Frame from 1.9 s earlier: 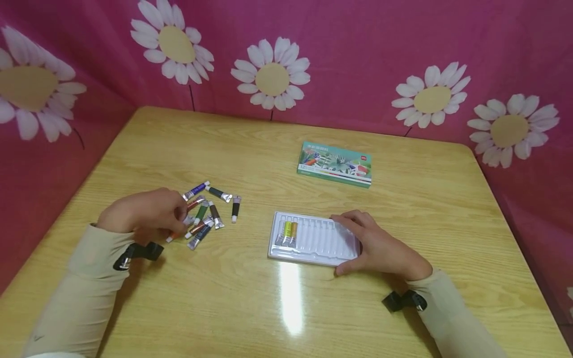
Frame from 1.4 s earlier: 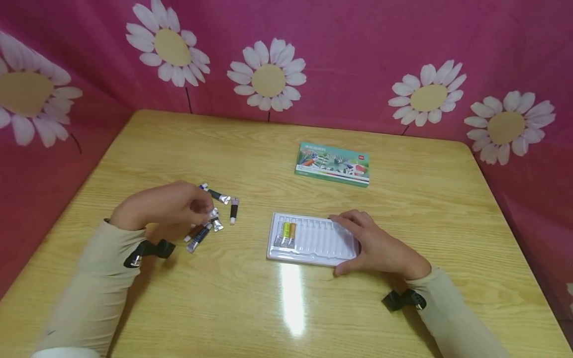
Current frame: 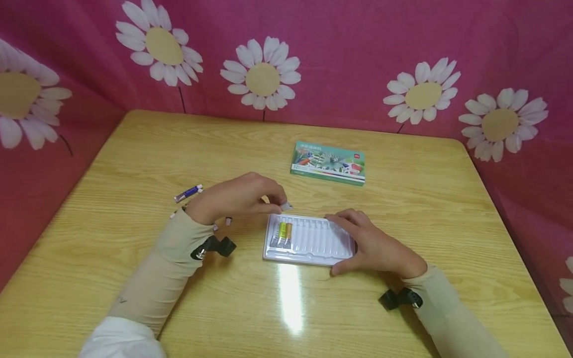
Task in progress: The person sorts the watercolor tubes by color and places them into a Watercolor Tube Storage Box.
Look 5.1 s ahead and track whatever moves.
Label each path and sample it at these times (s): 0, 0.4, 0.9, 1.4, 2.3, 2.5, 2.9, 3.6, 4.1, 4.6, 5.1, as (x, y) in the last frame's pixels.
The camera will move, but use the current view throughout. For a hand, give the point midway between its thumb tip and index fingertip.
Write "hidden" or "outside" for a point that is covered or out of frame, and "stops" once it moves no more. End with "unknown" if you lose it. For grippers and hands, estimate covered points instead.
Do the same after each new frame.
orange paint tube: (283, 207) (287, 210) (293, 214) (295, 219) (297, 229) (297, 231) (295, 233) hidden hidden hidden hidden
left hand: (287, 210) (289, 213) (297, 217) (300, 223) (303, 232) (303, 234) (303, 234) (298, 237) (297, 238) (297, 241) (299, 242)

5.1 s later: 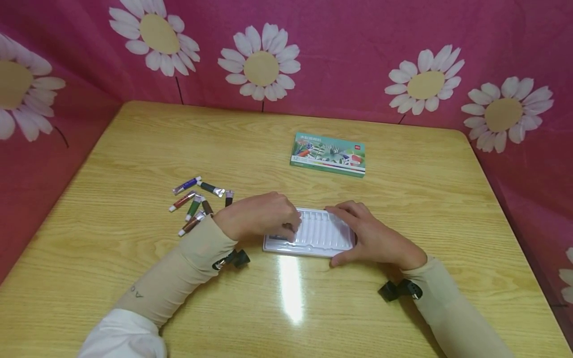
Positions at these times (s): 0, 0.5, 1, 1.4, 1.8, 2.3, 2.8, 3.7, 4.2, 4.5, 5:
left hand: (299, 235) (299, 235) (300, 238) (300, 237) (300, 238) (299, 239) (302, 228) (248, 187) (221, 187) (216, 189) (194, 188)

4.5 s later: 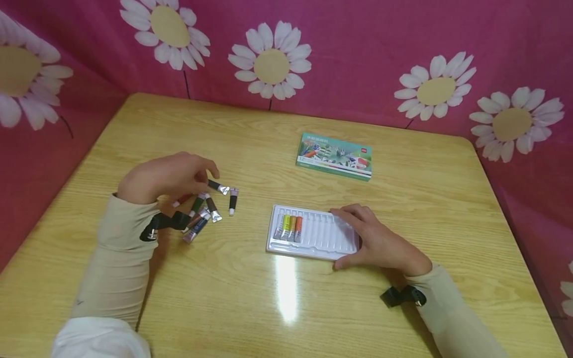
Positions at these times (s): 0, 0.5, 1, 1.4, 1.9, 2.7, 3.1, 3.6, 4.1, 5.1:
crimson red paint tube: (184, 198) (184, 198) (184, 198) (186, 198) (200, 184) (243, 183) (266, 197) (293, 208) (305, 220) (306, 232)
left hand: (221, 187) (199, 185) (202, 197) (202, 197) (211, 189) (252, 190) (274, 202) (297, 211) (306, 220) (312, 228)

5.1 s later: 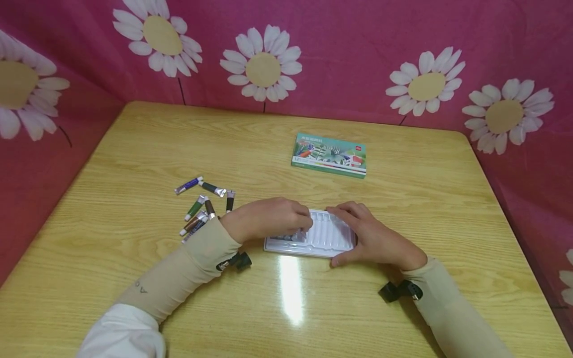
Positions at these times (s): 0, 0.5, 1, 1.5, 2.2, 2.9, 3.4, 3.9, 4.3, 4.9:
left hand: (307, 227) (305, 232) (306, 234) (307, 234) (306, 234) (306, 231) (300, 220) (284, 202) (270, 194) (250, 185)

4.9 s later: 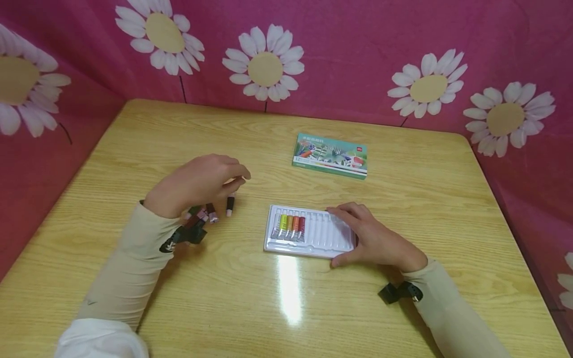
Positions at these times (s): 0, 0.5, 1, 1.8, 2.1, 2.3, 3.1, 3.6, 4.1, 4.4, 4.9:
bright blue paint tube: (189, 184) (189, 184) (189, 184) (189, 184) (189, 184) (193, 182) (195, 179) (201, 175) (207, 171) (214, 171) (219, 171)
left hand: (251, 185) (238, 183) (228, 186) (213, 177) (207, 179) (209, 182) (210, 183) (215, 180) (222, 174) (228, 174) (233, 176)

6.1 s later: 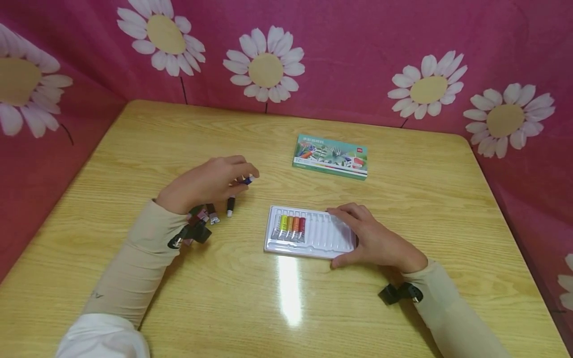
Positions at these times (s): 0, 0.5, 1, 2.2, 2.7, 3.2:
bright blue paint tube: (245, 181) (255, 187) (272, 191) (308, 211) (318, 220) (318, 224)
left hand: (258, 186) (268, 191) (284, 195) (320, 211) (327, 218) (325, 222)

